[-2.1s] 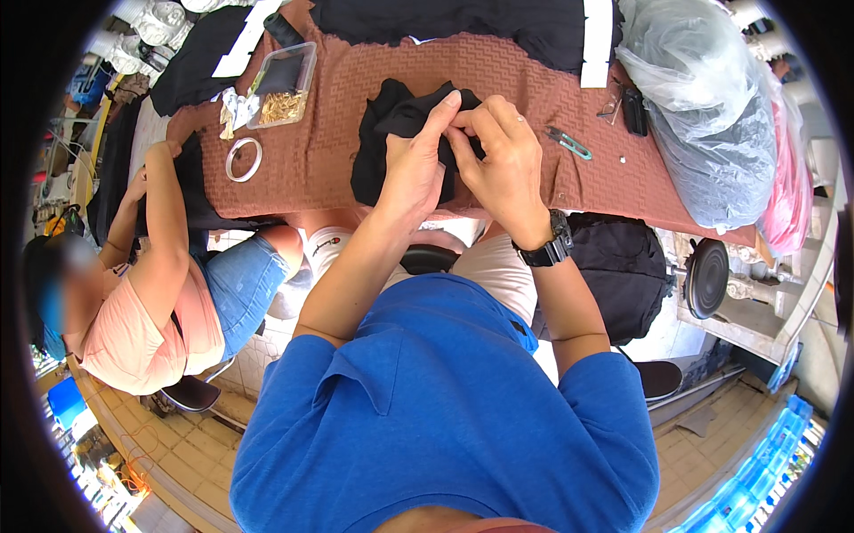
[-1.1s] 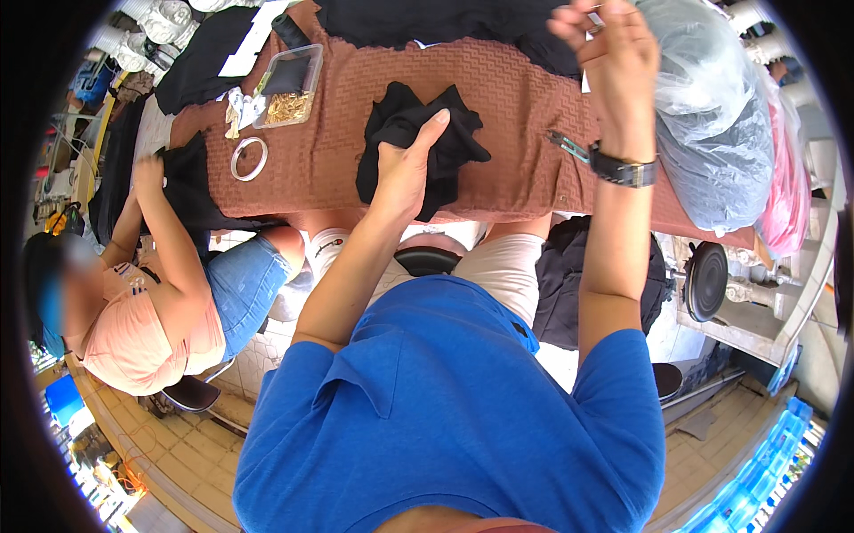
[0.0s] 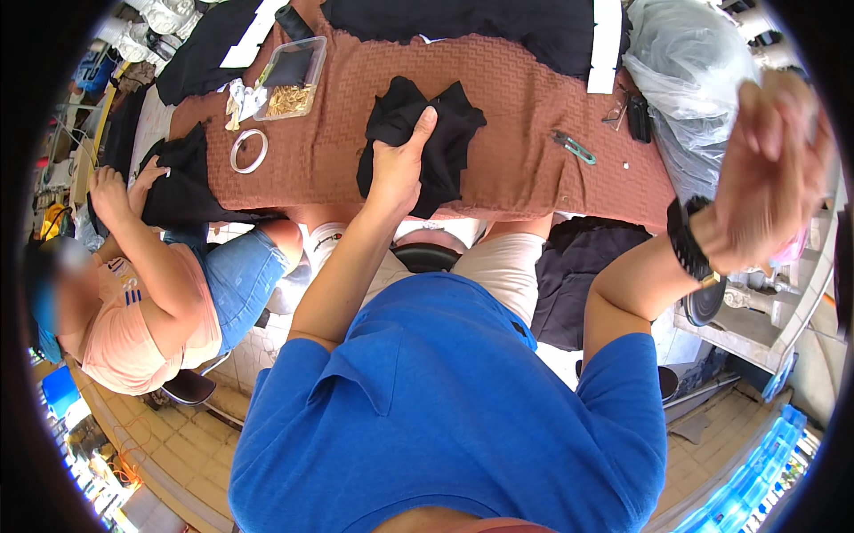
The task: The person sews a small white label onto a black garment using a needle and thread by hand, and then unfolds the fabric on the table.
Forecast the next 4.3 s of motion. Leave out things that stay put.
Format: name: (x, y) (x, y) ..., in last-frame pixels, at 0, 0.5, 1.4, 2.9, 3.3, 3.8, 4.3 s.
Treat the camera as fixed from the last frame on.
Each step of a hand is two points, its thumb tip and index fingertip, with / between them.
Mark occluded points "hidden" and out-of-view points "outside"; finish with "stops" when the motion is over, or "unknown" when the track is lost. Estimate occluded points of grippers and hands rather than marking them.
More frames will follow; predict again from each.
black garment: (418, 137) (412, 137) (408, 137) (437, 130) (427, 138) stops
left hand: (432, 110)/(439, 109) (429, 105)/(441, 104) (436, 112)/(446, 110) (437, 160)/(429, 141) (433, 101)/(413, 61) (383, 102)/(395, 94) (405, 111)/(415, 109)
right hand: (793, 137)/(800, 95) (471, 108)/(463, 98) (468, 116)/(461, 103) (476, 111)/(471, 88) (423, 42)/(419, 35) (416, 63)/(414, 57) (401, 81)/(411, 84)

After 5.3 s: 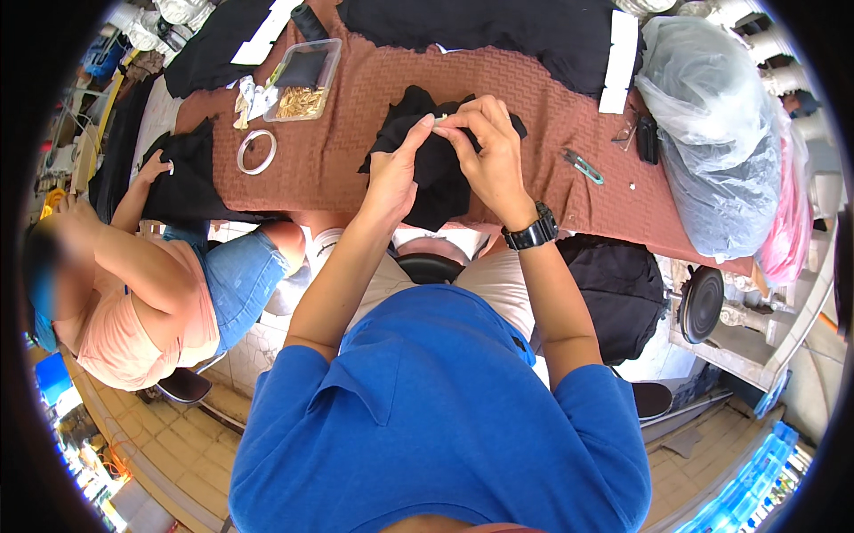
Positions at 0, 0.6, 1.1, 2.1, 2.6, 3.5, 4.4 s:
sewing needle with thread: (436, 124) (384, 354) (380, 418) (388, 456) (451, 147) (457, 126) (459, 126)
left hand: (427, 120)/(431, 117) (438, 135)/(447, 135) (440, 128)/(442, 128) (445, 114)/(455, 113) stops
right hand: (447, 132)/(448, 122) (397, 357)/(398, 340) (398, 420)/(390, 405) (403, 456)/(396, 445) (456, 153)/(456, 144) (459, 139)/(462, 129) (457, 140)/(463, 127)

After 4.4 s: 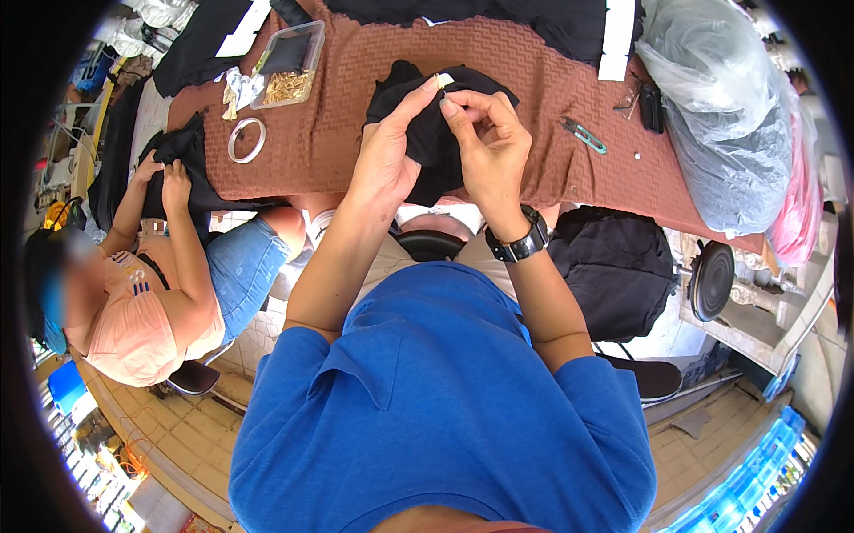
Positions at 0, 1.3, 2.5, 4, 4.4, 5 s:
sewing needle with thread: (444, 96) (445, 95) (446, 97) (469, 10) outside (446, 93)
left hand: (430, 86)/(439, 81) (436, 88)/(444, 83) (433, 89)/(442, 87) (432, 96)/(420, 110) (427, 90)/(421, 97) (426, 84)/(430, 81)
right hand: (443, 110)/(448, 96) (446, 109)/(449, 99) (445, 107)/(449, 99) outside/(498, 2) unknown

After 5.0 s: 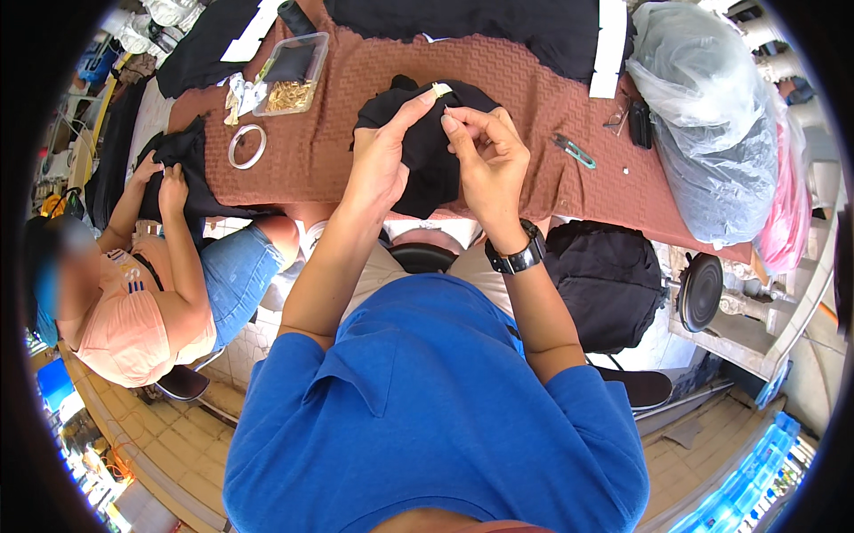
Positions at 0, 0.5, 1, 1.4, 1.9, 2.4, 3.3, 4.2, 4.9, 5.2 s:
right hand: (447, 125)/(447, 116) (448, 123)/(449, 112) (447, 121)/(448, 111) (448, 120)/(450, 111) (447, 117)/(448, 113) (448, 105)/(446, 91) (451, 116)/(455, 108) (437, 115)/(439, 105) stops

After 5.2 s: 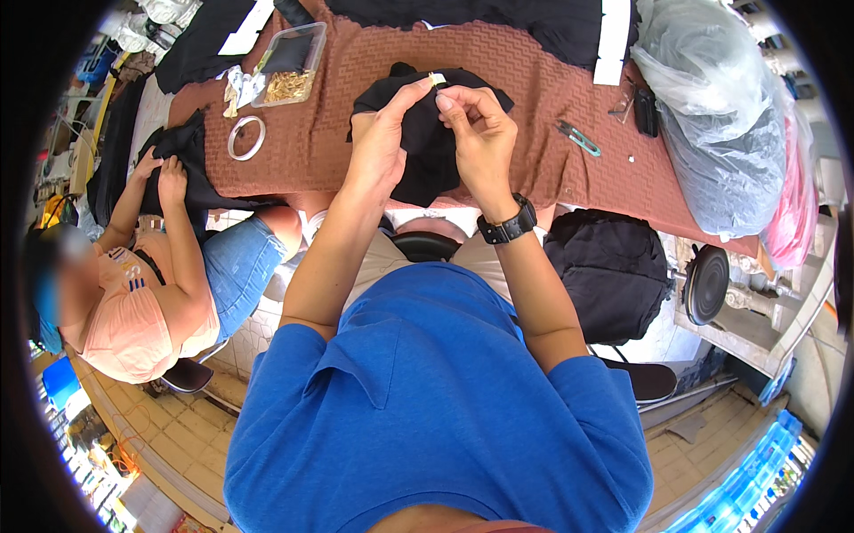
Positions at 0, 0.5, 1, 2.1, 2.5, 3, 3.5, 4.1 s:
sewing needle with thread: (438, 88) (438, 89) (438, 89) (438, 95) (440, 95) (441, 91) (433, 82) (497, 66)
left hand: (426, 85)/(431, 85) (427, 82)/(432, 84) (428, 85)/(427, 82) (424, 85)/(425, 81) (425, 85)/(429, 83) (431, 86)/(432, 86) (427, 84)/(425, 85) (405, 76)/(410, 78)
right hand: (440, 101)/(440, 94) (439, 99)/(438, 94) (440, 96)/(452, 87) (436, 106)/(436, 97) (439, 105)/(438, 95) (441, 99)/(444, 93) (445, 79)/(444, 76) (523, 61)/(526, 45)

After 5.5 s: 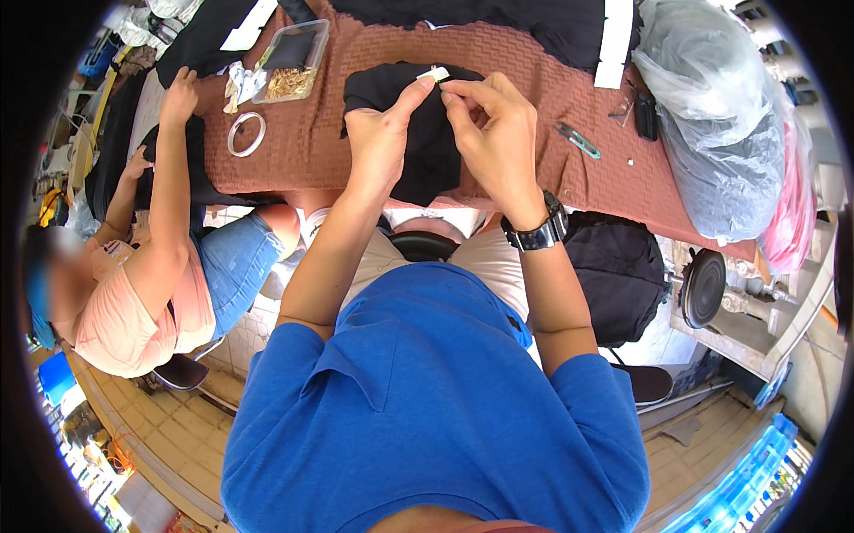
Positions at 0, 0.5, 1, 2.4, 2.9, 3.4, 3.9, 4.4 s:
black garment: (424, 128) (420, 126) (423, 101) (413, 134) (430, 126) stops
sewing needle with thread: (440, 87) (430, 71) (422, 59) (417, 100) (254, 275) (219, 335) (225, 341) (261, 384)
left hand: (427, 80)/(426, 80) (423, 79)/(420, 86) (399, 54)/(379, 40) (410, 123)/(403, 102) (444, 140)/(434, 119) (452, 153)/(434, 125) (455, 146)/(458, 139) (454, 120)/(446, 102)
right hand: (453, 100)/(450, 90) (451, 71)/(476, 46) (447, 17)/(444, 26) (424, 98)/(428, 94) (272, 266)/(277, 255) (250, 329)/(255, 311) (256, 327)/(255, 315) (274, 382)/(279, 359)

